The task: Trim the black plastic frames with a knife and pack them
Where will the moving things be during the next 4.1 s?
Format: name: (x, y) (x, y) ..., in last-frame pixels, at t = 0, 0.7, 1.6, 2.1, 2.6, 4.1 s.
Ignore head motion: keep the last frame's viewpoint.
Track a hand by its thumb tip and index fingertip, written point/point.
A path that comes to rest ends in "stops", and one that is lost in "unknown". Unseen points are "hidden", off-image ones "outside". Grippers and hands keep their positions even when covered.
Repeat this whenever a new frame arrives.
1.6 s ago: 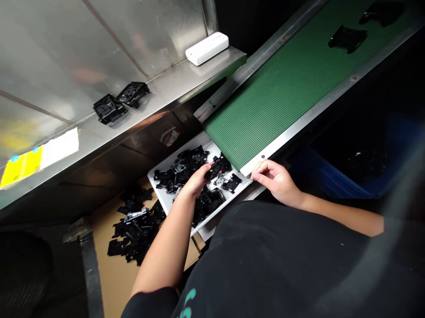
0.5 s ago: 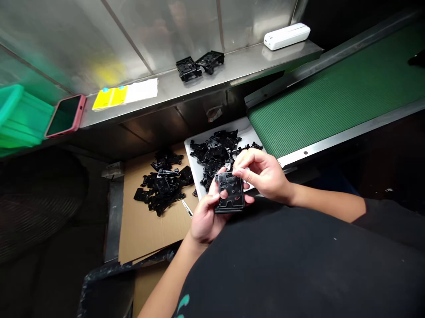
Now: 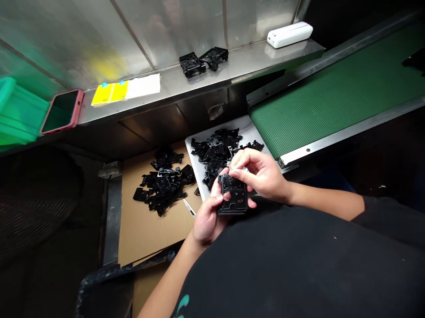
small thin trimming blade: (228, 172) (226, 178) (234, 182) (237, 190) (232, 196) (239, 180)
black plastic frame: (233, 194) (230, 191) (231, 192) (229, 198) (225, 200) (154, 179)
left hand: (224, 193)/(227, 171) (219, 187)/(224, 171) (221, 188)/(224, 168) (218, 196)/(223, 172) (212, 197)/(219, 173) (164, 180)/(143, 167)
right hand: (231, 176)/(240, 175) (232, 182)/(240, 180) (237, 185)/(246, 182) (239, 193)/(247, 189) (234, 200)/(240, 196) (241, 179)/(247, 181)

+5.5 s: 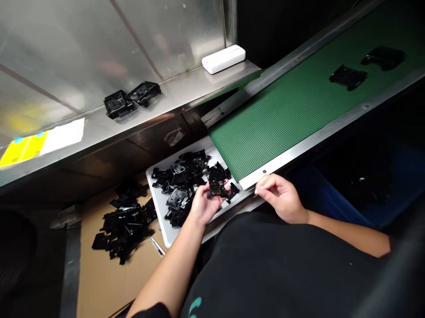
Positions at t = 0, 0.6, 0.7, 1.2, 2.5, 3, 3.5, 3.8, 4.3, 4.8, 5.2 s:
small thin trimming blade: (255, 194) (233, 192) (234, 193) (237, 206) (241, 205) (264, 204) (263, 191) (243, 190) (242, 194) (249, 193) (249, 196)
black plastic frame: (217, 181) (226, 213) (226, 216) (230, 225) hidden hidden hidden hidden hidden hidden hidden
black plastic frame: (231, 192) (231, 192) (231, 192) (231, 192) (231, 192) (231, 184) (216, 199) (222, 206) (225, 209) stops
left hand: (212, 181)/(222, 178) (210, 203)/(236, 200) (210, 207)/(235, 202) (213, 217)/(238, 212) (169, 198)/(163, 189) (242, 184)/(239, 179) (213, 191)/(226, 188) (215, 198)/(239, 201) (217, 199)/(243, 197) (223, 197)/(249, 196) (224, 198)/(249, 198)
right hand: (258, 191)/(264, 193) (237, 195)/(245, 193) (237, 195)/(246, 193) (241, 209)/(250, 206) (244, 204)/(250, 206) (267, 201)/(273, 206) (266, 190)/(272, 192) (247, 191)/(253, 188) (246, 196)/(252, 191) (251, 194)/(258, 191) (252, 196)/(258, 193)

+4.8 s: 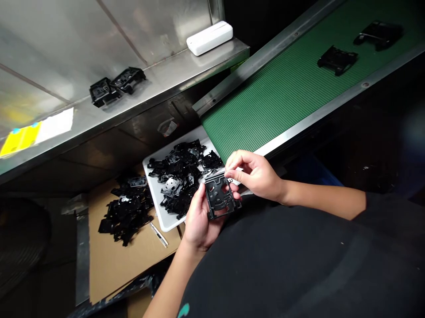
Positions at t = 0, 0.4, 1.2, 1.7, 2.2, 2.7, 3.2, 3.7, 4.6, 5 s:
small thin trimming blade: (224, 176) (224, 179) (221, 190) (213, 189) (209, 190) (218, 198) (208, 201) (136, 226) (108, 238) (119, 228)
black plastic frame: (220, 196) (220, 211) (211, 218) (88, 211) hidden hidden hidden hidden hidden hidden
black plastic frame: (203, 182) (203, 182) (203, 182) (203, 182) (203, 182) (208, 177) (170, 202) (77, 263) (23, 310) (29, 302)
left hand: (205, 181)/(230, 181) (206, 183)/(230, 183) (206, 187)/(227, 190) (116, 202)/(96, 202) (156, 175)/(153, 170) (228, 183)/(229, 176) (181, 179)/(203, 177) (125, 215)/(152, 206) (117, 220)/(146, 220) (120, 216)/(150, 220)
right hand: (225, 176)/(234, 174) (225, 178)/(234, 176) (225, 189)/(232, 191) (214, 186)/(221, 188) (209, 187)/(215, 190) (219, 192)/(224, 197) (207, 198)/(213, 198) (137, 225)/(145, 224) (106, 240)/(125, 233) (118, 231)/(135, 225)

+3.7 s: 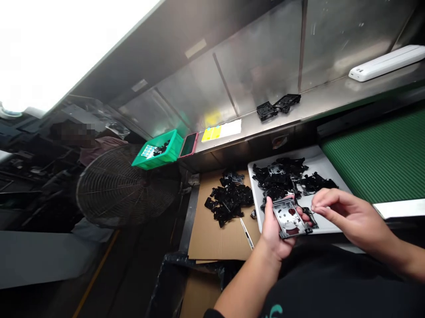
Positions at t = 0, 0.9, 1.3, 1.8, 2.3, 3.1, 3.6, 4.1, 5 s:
small thin trimming blade: (311, 211) (308, 210) (317, 206) (370, 202) (411, 213) (382, 199) (334, 198) (323, 206) (366, 189)
black plastic frame: (291, 217) (300, 229) (312, 227) (234, 186) hidden hidden hidden hidden hidden
black plastic frame: hidden hidden hidden (331, 181) (334, 171) (359, 182) (345, 209) (336, 226) hidden
left hand: (268, 196)/(293, 199) (277, 198)/(306, 209) (284, 196)/(314, 211) (244, 185)/(230, 179) (325, 173)/(319, 167) (317, 178)/(332, 183) (303, 195)/(325, 196) (294, 202)/(319, 205) (238, 176)/(225, 168)
right hand: (315, 210)/(320, 213) (313, 211)/(320, 212) (322, 208)/(329, 210) (376, 197)/(386, 203) (421, 208)/outside (387, 195)/(394, 201) (340, 197)/(346, 201) (326, 207)/(333, 210) (369, 186)/(379, 192)

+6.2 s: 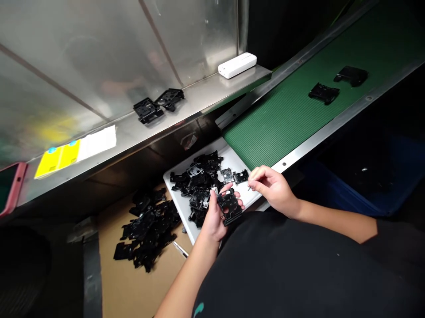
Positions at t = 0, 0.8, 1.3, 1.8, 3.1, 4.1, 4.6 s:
small thin trimming blade: (248, 187) (213, 245) (246, 202) (260, 194) (207, 271) (195, 236) (195, 234)
black plastic frame: (229, 206) (198, 276) (121, 237) hidden hidden hidden hidden
black plastic frame: (227, 175) (227, 175) (227, 175) (228, 176) (202, 235) (209, 237) (209, 237)
left hand: (214, 188)/(233, 185) (202, 211)/(227, 207) (146, 217)/(127, 216) (244, 181)/(241, 174) (167, 236)/(194, 216) (173, 233)/(202, 212) (175, 231)/(209, 224)
right hand: (249, 183)/(255, 186) (216, 245)/(225, 240) (247, 198)/(254, 201) (262, 191)/(267, 196) (214, 268)/(215, 269) (196, 239)/(208, 228) (196, 236)/(207, 229)

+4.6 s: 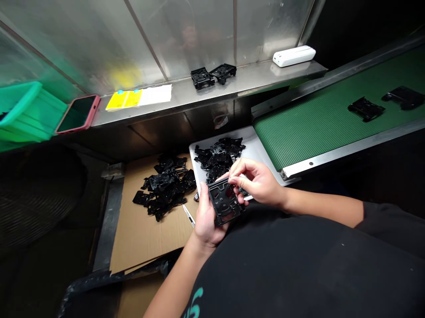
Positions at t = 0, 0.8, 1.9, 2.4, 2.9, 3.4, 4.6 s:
small thin trimming blade: (228, 181) (259, 173) (287, 177) (270, 170) (239, 181) (228, 184) (259, 191)
black plastic frame: (224, 201) (133, 181) hidden hidden hidden hidden hidden
black plastic frame: (258, 166) (258, 166) (259, 162) (249, 183) (230, 198) (222, 202) (162, 167)
left hand: (204, 180)/(235, 183) (147, 177)/(131, 176) (263, 157)/(262, 157) (237, 169)/(247, 166) (216, 182)/(230, 175) (210, 185)/(223, 178) (186, 168)/(180, 162)
right hand: (230, 181)/(237, 182) (260, 168)/(265, 172) (290, 172)/(291, 178) (274, 167)/(277, 169) (242, 179)/(248, 182) (230, 182)/(238, 184) (260, 184)/(264, 186)

